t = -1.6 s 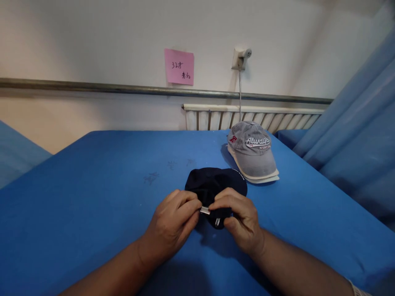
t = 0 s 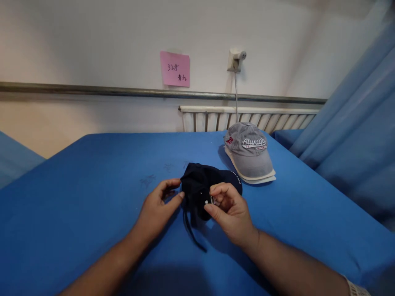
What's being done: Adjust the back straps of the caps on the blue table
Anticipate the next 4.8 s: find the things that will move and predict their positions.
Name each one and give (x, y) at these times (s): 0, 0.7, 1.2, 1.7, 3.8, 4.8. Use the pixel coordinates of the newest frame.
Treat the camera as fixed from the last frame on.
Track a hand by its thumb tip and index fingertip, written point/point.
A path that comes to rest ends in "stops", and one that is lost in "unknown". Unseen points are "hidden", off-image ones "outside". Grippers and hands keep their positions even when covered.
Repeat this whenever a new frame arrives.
navy baseball cap: (205, 183) (186, 169) (159, 207) (200, 175) (99, 176) (99, 176)
gray "Always" baseball cap: (249, 150) (249, 150) (249, 150) (249, 150) (251, 144) (245, 124)
beige baseball cap: (257, 178) (257, 178) (257, 178) (257, 178) (257, 178) (258, 157)
right hand: (205, 207)/(213, 199) (223, 176)/(227, 170) (199, 207)/(198, 182) (219, 178)/(215, 169) (261, 161)/(266, 157) (259, 159)/(270, 150)

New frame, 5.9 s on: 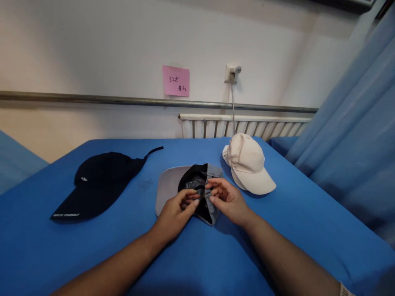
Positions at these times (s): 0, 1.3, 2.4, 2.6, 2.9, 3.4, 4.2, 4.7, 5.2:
left hand: (199, 204)/(199, 196) (191, 198)/(193, 203) (188, 196)/(183, 187) (193, 208)/(199, 199) (193, 210)/(203, 205) (188, 201)/(192, 199) (192, 213)/(195, 212) (195, 213)/(202, 207) (194, 214)/(197, 213)
right hand: (210, 199)/(208, 182) (199, 212)/(203, 203) (200, 206)/(203, 199) (201, 208)/(201, 201) (201, 213)/(200, 202) (199, 214)/(199, 201) (201, 216)/(195, 201) (201, 214)/(197, 199) (201, 217)/(195, 203)

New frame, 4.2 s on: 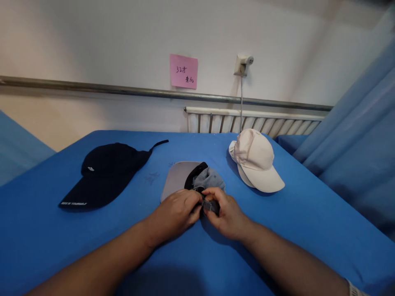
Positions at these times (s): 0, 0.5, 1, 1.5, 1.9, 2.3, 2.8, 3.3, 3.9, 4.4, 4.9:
gray "Always" baseball cap: (194, 179) (194, 178) (194, 179) (194, 180) (193, 180) (193, 178) (194, 179) (193, 180) (195, 183) (205, 179) (196, 203)
left hand: (199, 206)/(202, 206) (202, 207)/(209, 201) (200, 208)/(203, 206) (200, 204)/(206, 202) (199, 202)/(201, 204) (200, 200)/(205, 195) (196, 196)/(196, 201) (200, 204)/(205, 204) (188, 187)/(190, 189) (191, 208)/(199, 192) (166, 173)/(168, 173)
right hand: (207, 210)/(202, 194) (207, 208)/(204, 193) (207, 210)/(202, 197) (207, 209)/(202, 194) (206, 210)/(200, 194) (207, 208)/(203, 189) (207, 210)/(201, 189) (205, 210)/(205, 203) (207, 217)/(205, 216) (249, 174)/(249, 169) (247, 168)/(238, 163)

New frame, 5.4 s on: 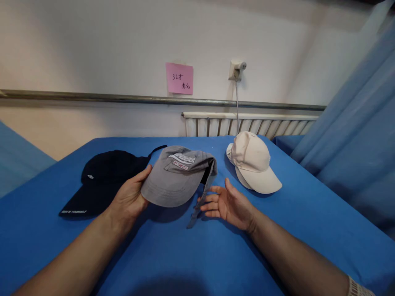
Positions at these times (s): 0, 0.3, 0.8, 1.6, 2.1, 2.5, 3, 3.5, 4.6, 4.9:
gray "Always" baseball cap: (178, 174) (157, 134) (104, 167) (105, 129) (106, 144) (108, 156) (109, 170) (102, 176) stops
beige baseball cap: (252, 160) (252, 160) (252, 160) (252, 160) (252, 160) (252, 160) (252, 160) (257, 151) (258, 146) (260, 140)
left hand: (152, 170)/(164, 165) (123, 132)/(133, 127) (73, 176)/(77, 167) (67, 129)/(75, 125) unknown
right hand: (225, 176)/(207, 191) (216, 187)/(208, 191) (203, 211)/(200, 206) (203, 222)/(200, 213) (202, 222)/(200, 213) (202, 222)/(199, 212) (230, 179)/(229, 170) (249, 173)/(270, 158) (270, 172)/(275, 161) (273, 170)/(278, 157)

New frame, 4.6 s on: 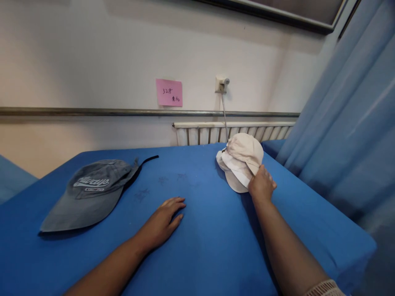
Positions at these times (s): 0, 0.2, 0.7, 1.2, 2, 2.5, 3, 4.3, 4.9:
beige baseball cap: (245, 153) (246, 147) (252, 145) (268, 128) (174, 180) (185, 187) (186, 189) (194, 188) (194, 188)
white baseball cap with black logo: (232, 166) (233, 165) (241, 164) (238, 168) (236, 171) stops
left hand: (182, 215)/(187, 207) (184, 213)/(188, 201) (238, 169)/(234, 159) (226, 177)/(223, 170) (182, 205)/(185, 190) (195, 214)/(196, 205) (195, 215)/(193, 215) (198, 219)/(193, 225) (201, 220)/(196, 228)
right hand: (257, 177)/(262, 166) (259, 174)/(263, 162) (264, 173)/(269, 160) (271, 165)/(277, 153) (205, 210)/(200, 201) (201, 199)/(202, 204) (196, 206)/(194, 213) (206, 193)/(197, 202) (202, 194)/(197, 206)

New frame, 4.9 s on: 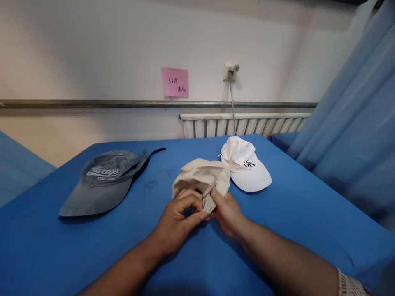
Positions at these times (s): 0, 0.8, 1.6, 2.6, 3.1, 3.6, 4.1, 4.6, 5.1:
left hand: (208, 212)/(203, 220) (204, 211)/(202, 204) (193, 200)/(194, 196) (202, 210)/(208, 204) (203, 210)/(207, 201) (197, 206)/(200, 200) (200, 217)/(207, 199) (194, 213)/(204, 200) (202, 211)/(197, 221)
right hand: (209, 186)/(204, 198) (207, 196)/(205, 195) (203, 224)/(205, 238) (212, 208)/(207, 188) (209, 207)/(202, 196) (207, 210)/(202, 211) (205, 216)/(203, 212) (199, 221)/(203, 212) (201, 217)/(201, 211)

